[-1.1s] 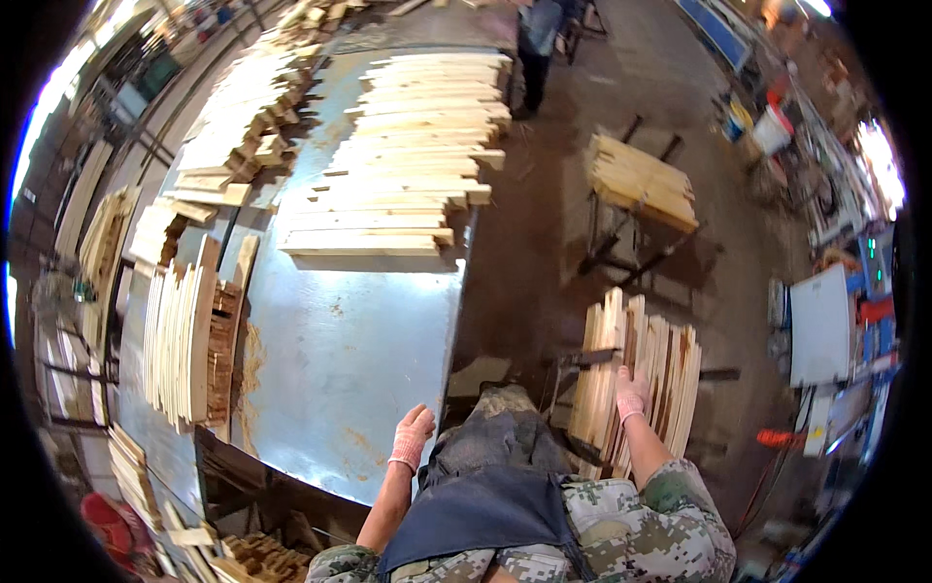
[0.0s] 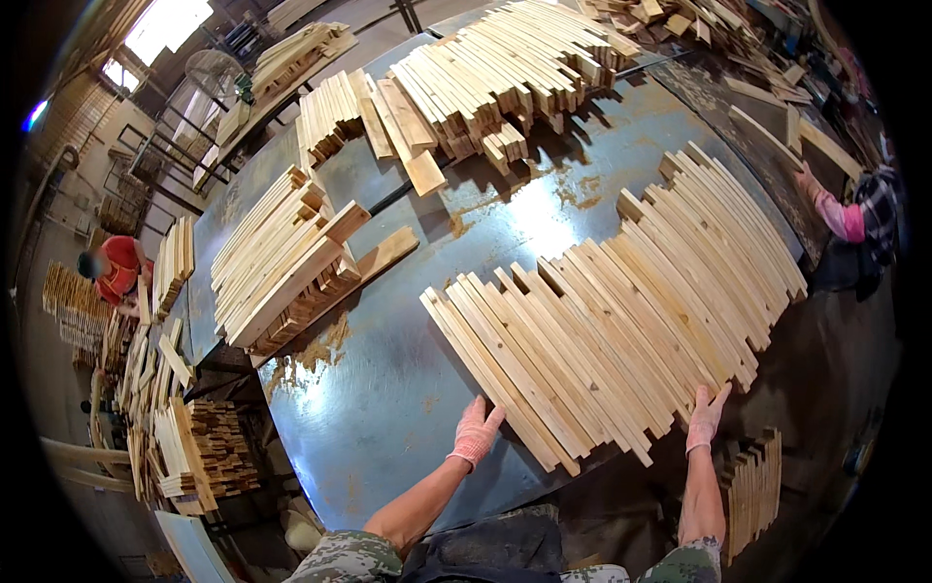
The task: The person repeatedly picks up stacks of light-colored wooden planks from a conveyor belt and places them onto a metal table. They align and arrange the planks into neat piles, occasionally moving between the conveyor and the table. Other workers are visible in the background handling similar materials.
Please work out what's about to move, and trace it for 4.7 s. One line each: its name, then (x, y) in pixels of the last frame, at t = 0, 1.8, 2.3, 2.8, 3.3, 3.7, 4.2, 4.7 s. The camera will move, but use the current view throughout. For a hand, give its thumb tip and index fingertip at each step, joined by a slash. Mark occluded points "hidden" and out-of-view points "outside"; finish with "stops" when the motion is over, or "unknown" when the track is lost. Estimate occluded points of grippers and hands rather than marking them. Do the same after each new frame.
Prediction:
bundle of light wooden planks: (565, 357) (545, 363) (429, 405) (220, 545) outside outside outside outside
left hand: (501, 411)/(487, 402) (475, 399)/(478, 387) (379, 477)/(377, 446) outside/(243, 576) outside outside outside outside
right hand: (705, 389)/(728, 382) (624, 304)/(634, 328) (543, 303)/(540, 314) (189, 446)/(217, 449) (176, 541)/(190, 542) (187, 555)/(197, 549) (195, 574)/(194, 557) outside

